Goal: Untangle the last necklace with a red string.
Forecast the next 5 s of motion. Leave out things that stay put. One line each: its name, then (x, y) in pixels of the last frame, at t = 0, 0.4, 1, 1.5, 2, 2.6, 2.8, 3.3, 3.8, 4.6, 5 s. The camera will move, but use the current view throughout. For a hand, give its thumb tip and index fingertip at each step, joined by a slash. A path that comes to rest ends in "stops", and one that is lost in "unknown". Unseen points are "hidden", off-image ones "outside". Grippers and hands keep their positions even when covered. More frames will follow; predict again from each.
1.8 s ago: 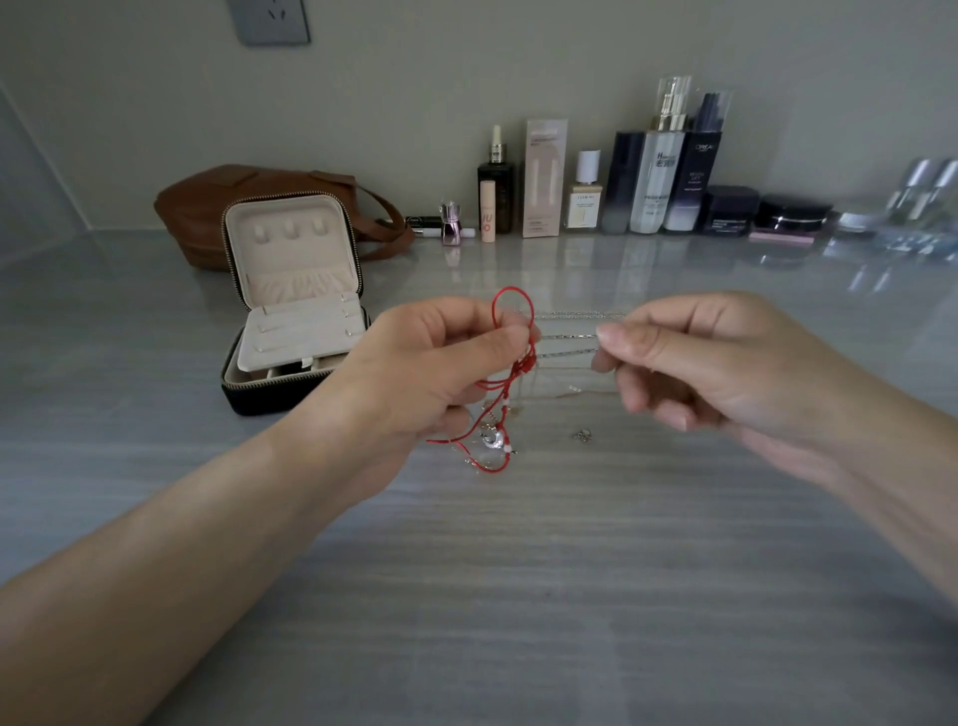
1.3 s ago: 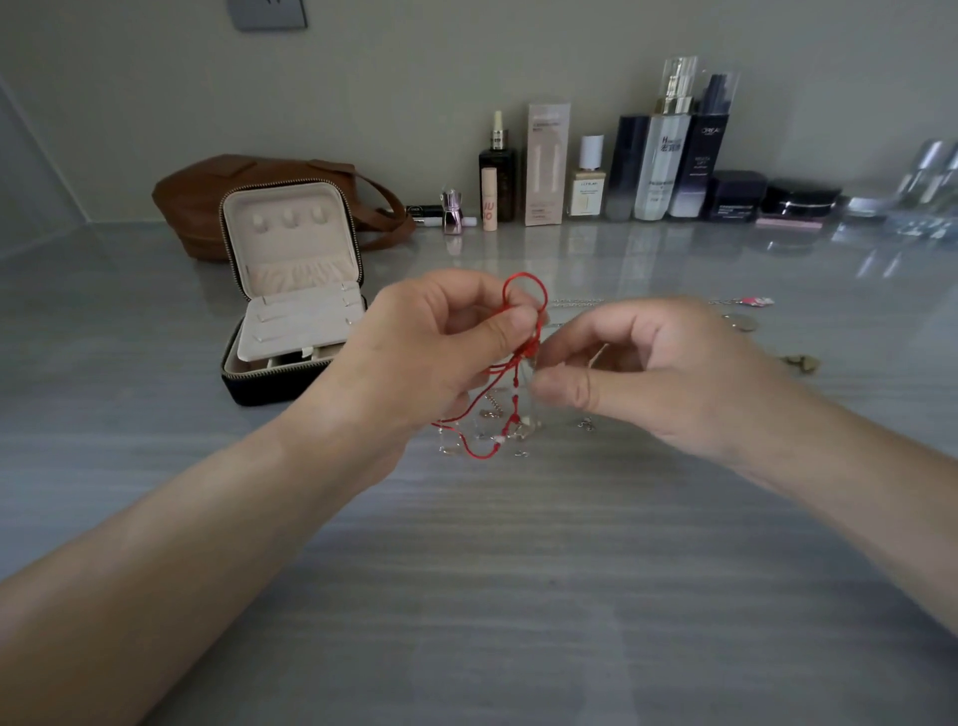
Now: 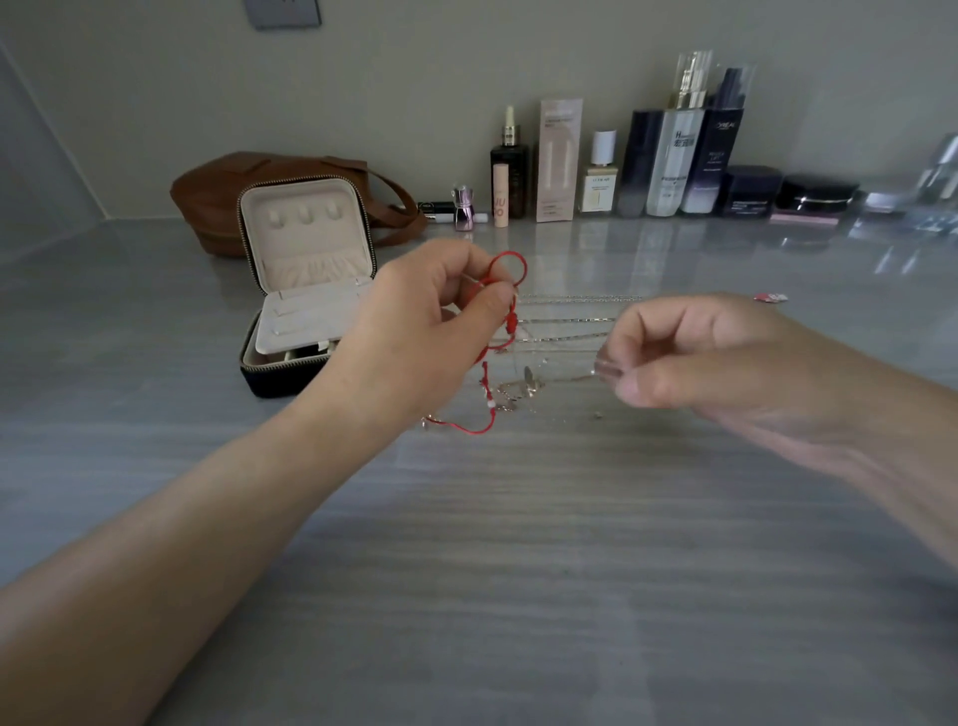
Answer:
red string cord with beads: (498, 341) (499, 358) (525, 367) (540, 383) (543, 388) (538, 380) (536, 378) (522, 367) (503, 406) (511, 392) (502, 408)
thin silver chain necklace: (486, 397) (484, 396) (519, 411) (526, 427) (527, 429) (531, 424) (533, 426) (523, 427) (524, 421) (516, 427) (517, 430)
gold butterfly pendant necklace: (524, 386) (511, 381) (574, 360) (593, 352) (576, 383) (581, 369) (585, 383) (572, 347) (574, 346) (584, 362) (593, 348)
left hand: (510, 286)/(521, 285) (533, 280)/(543, 282) (567, 312)/(573, 316) (574, 342)/(577, 339) (576, 327)/(579, 328) (564, 327)/(566, 327) (563, 321)/(561, 321) (553, 295)/(546, 306) (557, 363)/(552, 359) (571, 332)/(575, 331) (580, 351)/(584, 352)
right hand: (628, 424)/(640, 402) (561, 437)/(561, 399) (607, 293)/(605, 308) (605, 310)/(604, 316) (559, 366)/(572, 355) (566, 343)/(579, 333) (578, 328)/(587, 320) (600, 294)/(608, 297) (601, 291)/(609, 293) (584, 351)/(595, 361) (583, 328)/(599, 338)

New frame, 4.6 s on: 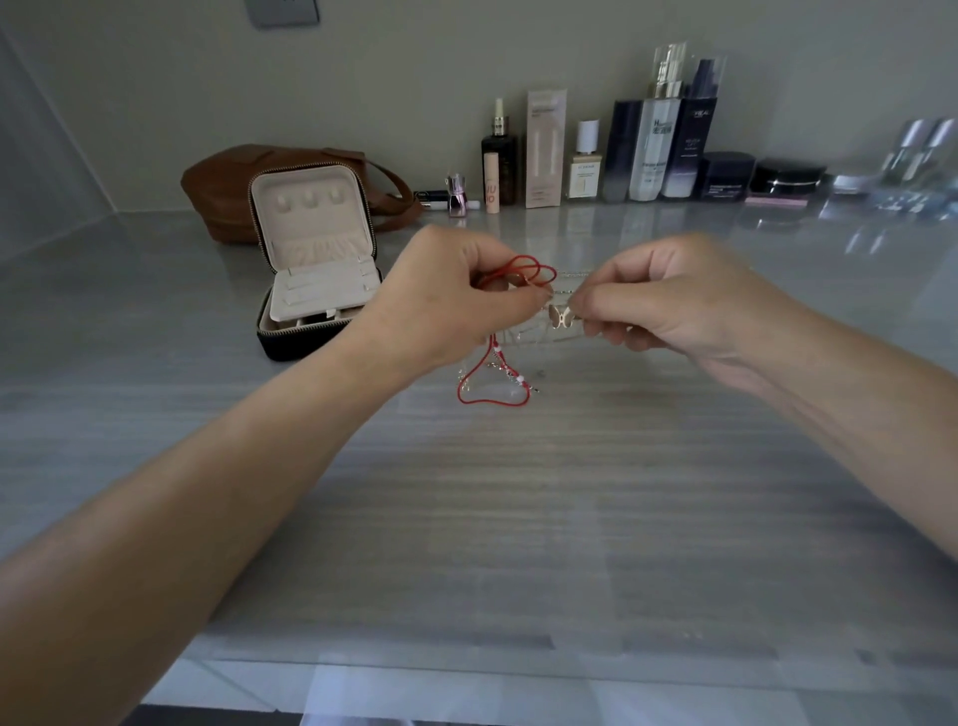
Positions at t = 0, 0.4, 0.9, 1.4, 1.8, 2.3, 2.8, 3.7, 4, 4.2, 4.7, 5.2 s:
red string cord with beads: (497, 344) (490, 358) (496, 337) (494, 335) (506, 329) (504, 356) (491, 341) (500, 311) (483, 285) (484, 270) (514, 273) (546, 273)
thin silver chain necklace: (501, 374) (503, 377) (503, 369) (498, 364) (498, 371) (504, 373) (494, 383) (487, 374) (453, 383) (445, 367) (476, 386) (522, 382)
gold butterfly pendant necklace: (560, 316) (567, 303) (570, 293) (557, 307) (565, 309) (575, 291) (575, 344) (523, 373) (534, 324) (531, 309) (570, 280) (601, 290)
left hand: (548, 291)/(550, 289) (556, 307)/(559, 307) (542, 288)/(539, 282) (541, 282)/(538, 279) (523, 282)/(536, 258) (574, 299)/(566, 294) (522, 262)/(529, 284) (502, 211)/(528, 252) (470, 198)/(503, 231) (461, 186)/(493, 222) (485, 207)/(520, 233) (500, 202)/(540, 221)
right hand: (560, 307)/(568, 314) (558, 286)/(570, 292) (564, 278)/(573, 283) (553, 300)/(559, 302) (568, 300)/(563, 314) (567, 286)/(582, 302) (597, 302)/(618, 333) (524, 329)/(539, 327) (563, 303)/(559, 304) (568, 294)/(564, 298) (594, 241)/(595, 260) (604, 228)/(608, 252)

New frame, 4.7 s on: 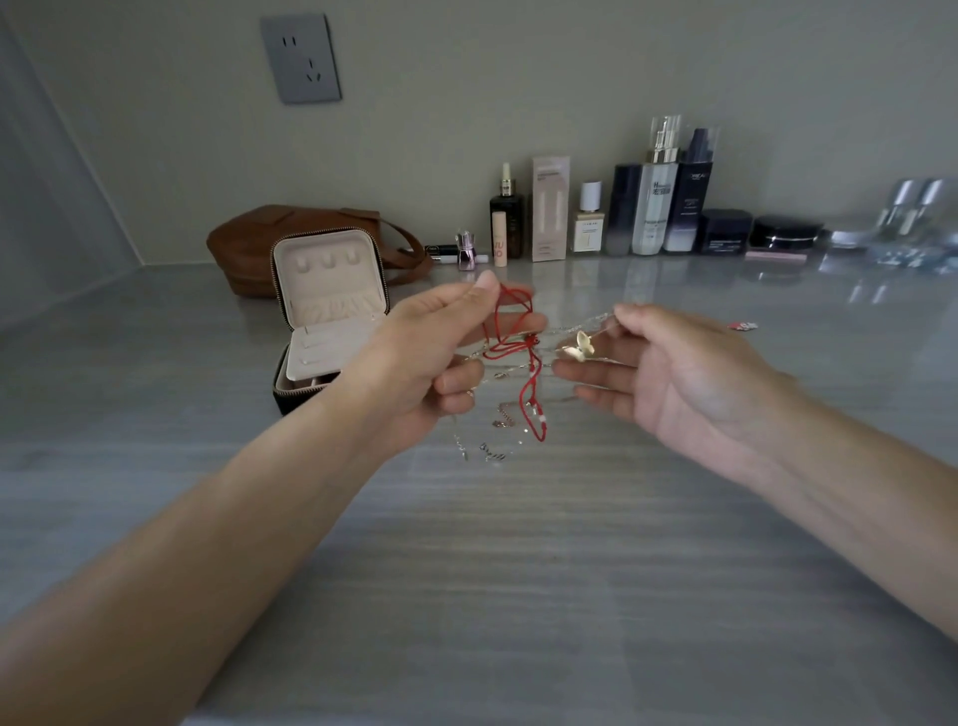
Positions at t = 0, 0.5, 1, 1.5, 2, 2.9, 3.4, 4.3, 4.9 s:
red string cord with beads: (524, 350) (555, 352) (572, 395) (526, 394) (509, 425) (571, 437) (571, 437) (597, 427) (575, 432)
thin silver chain necklace: (486, 449) (532, 447) (534, 445) (527, 445) (526, 452) (538, 454) stops
gold butterfly pendant necklace: (578, 347) (608, 356) (606, 334) (587, 339) (624, 307) (628, 290) (615, 284) (629, 277) (652, 275)
left hand: (495, 279)/(528, 302) (510, 275)/(548, 293) (523, 323)/(525, 318) (536, 307)/(549, 323) (557, 326)/(564, 348) (551, 339)/(545, 316) (603, 373)/(606, 369) (627, 418)/(622, 391) (601, 380)/(609, 380)
right hand: (600, 309)/(601, 330) (609, 297)/(614, 321) (611, 298)/(600, 323) (590, 326)/(573, 351) (621, 284)/(664, 312) (634, 288)/(582, 276) (625, 288)/(576, 262) (634, 302)/(587, 261) (665, 291)/(618, 254)

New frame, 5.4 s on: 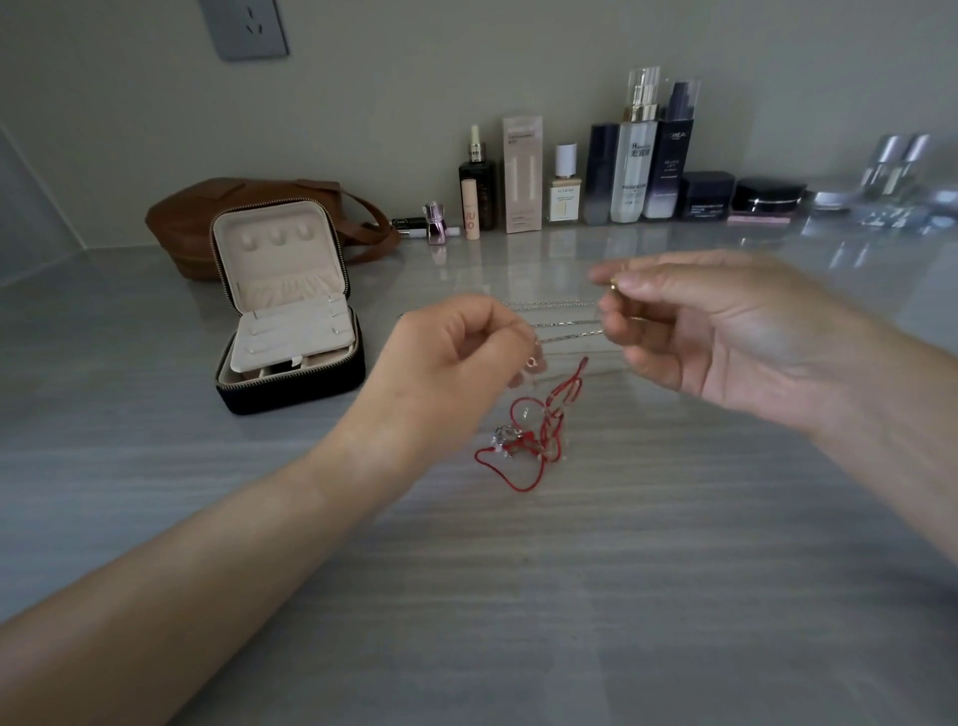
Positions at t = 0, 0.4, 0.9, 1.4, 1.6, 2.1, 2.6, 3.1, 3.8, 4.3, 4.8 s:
red string cord with beads: (539, 428) (505, 406) (579, 444) (571, 455) (544, 444) (519, 422) (536, 405) (551, 390) (512, 425) (509, 420) (517, 415)
thin silver chain necklace: (506, 440) (478, 406) (469, 505) (470, 522) (473, 508) (483, 486) (488, 477) (474, 439) (476, 369) (423, 435) (434, 444)
gold butterfly pendant necklace: (615, 287) (630, 317) (639, 433) hidden hidden hidden (678, 437) stops
left hand: (525, 331)/(543, 361) (464, 286)/(463, 308) (541, 441)/(496, 501) (567, 446)/(560, 445) (545, 420)/(544, 427) (517, 379)/(524, 368) (514, 399)/(533, 395) (485, 359)/(506, 344) (484, 317)/(517, 289) (457, 319)/(471, 317) (515, 350)/(503, 360)
right hand: (619, 285)/(578, 274) (607, 312)/(607, 319) (611, 409)/(658, 423) (551, 456)/(559, 442) (559, 439)/(569, 440) (561, 408)/(558, 398) (550, 362)/(545, 360) (571, 319)/(579, 342) (523, 352)/(515, 350) (500, 406)/(493, 391) (518, 349)/(509, 352)

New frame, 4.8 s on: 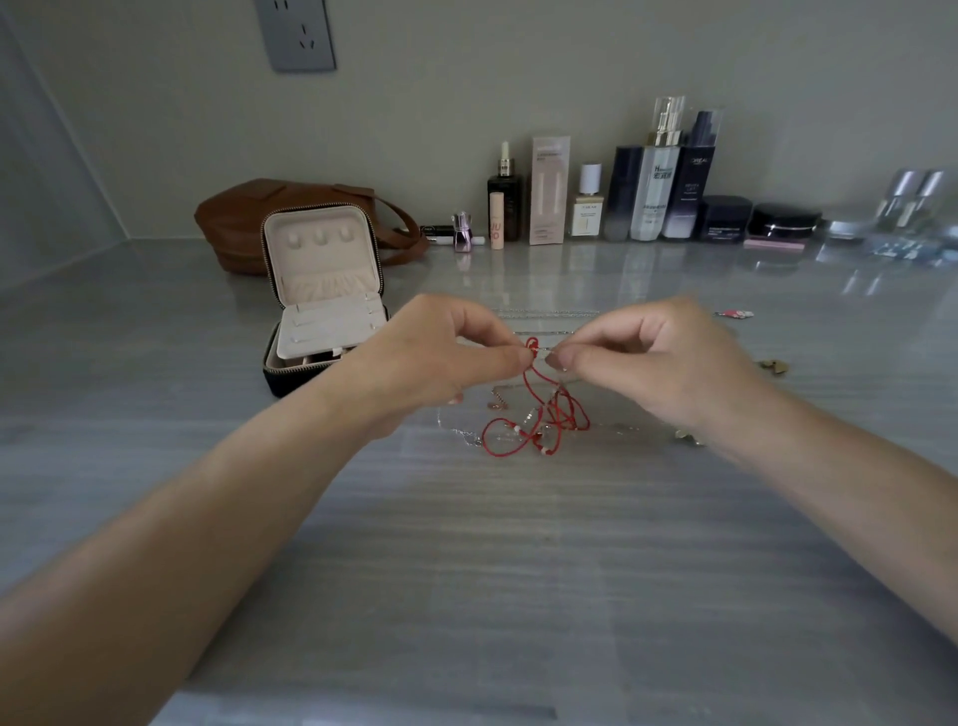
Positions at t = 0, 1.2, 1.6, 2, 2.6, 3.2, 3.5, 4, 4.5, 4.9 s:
red string cord with beads: (542, 410) (586, 415) (577, 406) (557, 431) (571, 461) (578, 455) (572, 433) (552, 405) (549, 398) (538, 391)
thin silver chain necklace: (467, 431) (652, 389) (648, 392) (616, 486) (637, 509) (628, 497) (619, 499) (620, 466) (603, 340) (623, 315)
gold butterfly pendant necklace: (689, 437) (689, 437) (689, 437) hidden hidden hidden hidden (664, 434) (653, 434) (632, 434)
left hand: (542, 351)/(532, 359) (521, 364)/(517, 367) (509, 346)/(501, 356) (476, 350)/(465, 366) (572, 429)/(579, 426) (596, 427)/(588, 412) (582, 393)/(579, 390) (561, 353)/(563, 351) (549, 338)/(554, 335) (515, 321)/(521, 336)
right hand: (546, 350)/(538, 352) (704, 236)/(765, 293) (712, 265)/(725, 308) (683, 484)/(713, 515) (580, 463)/(595, 455) (567, 397)/(582, 409) (571, 450)/(581, 426) (586, 397)/(576, 383) (589, 345)/(590, 340) (640, 295)/(638, 329)

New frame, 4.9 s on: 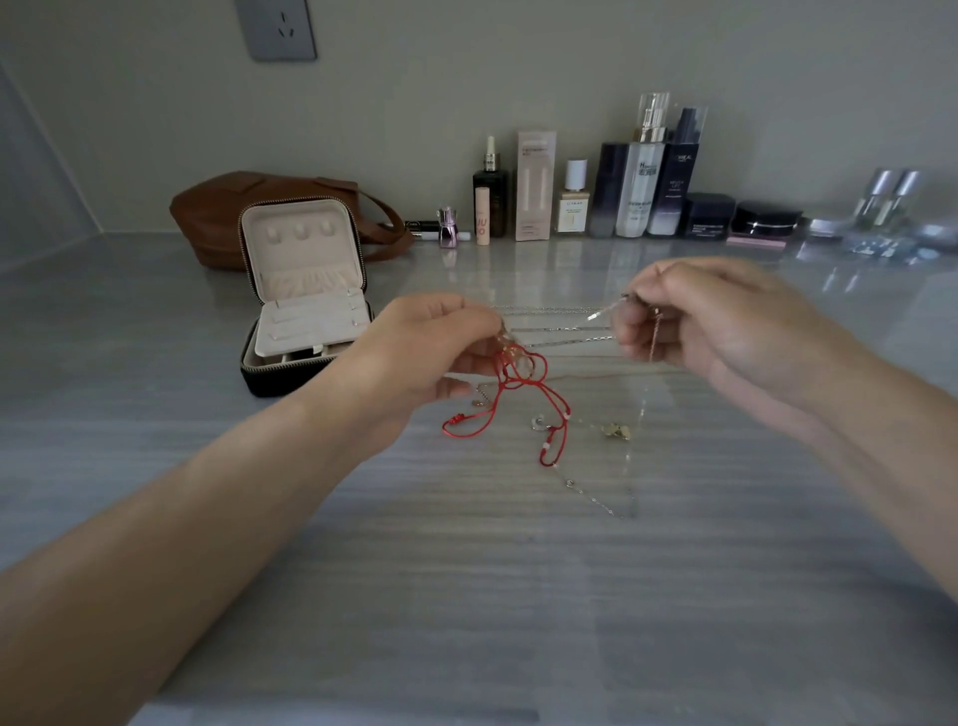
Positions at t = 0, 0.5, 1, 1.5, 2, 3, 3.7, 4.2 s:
red string cord with beads: (521, 389) (468, 395) (446, 394) (426, 407) (444, 403) stops
thin silver chain necklace: (606, 311) (616, 256) (620, 88) (675, 55) (637, 334) (636, 237) (745, 211) (702, 386)
gold butterfly pendant necklace: (615, 431) (581, 423) (494, 405) hidden hidden hidden hidden hidden
left hand: (499, 318)/(505, 333) (483, 333)/(476, 357) (465, 335)/(462, 353) (478, 338)/(468, 355) (653, 73)/(682, 202) (607, 177)/(640, 199) (624, 280)/(642, 322) (576, 386)/(576, 416)
right hand: (624, 291)/(622, 326) (669, 205)/(656, 242) outside outside (625, 167)/(623, 191) (651, 171)/(645, 158) (865, 116)/(870, 101) (854, 368)/(852, 365)

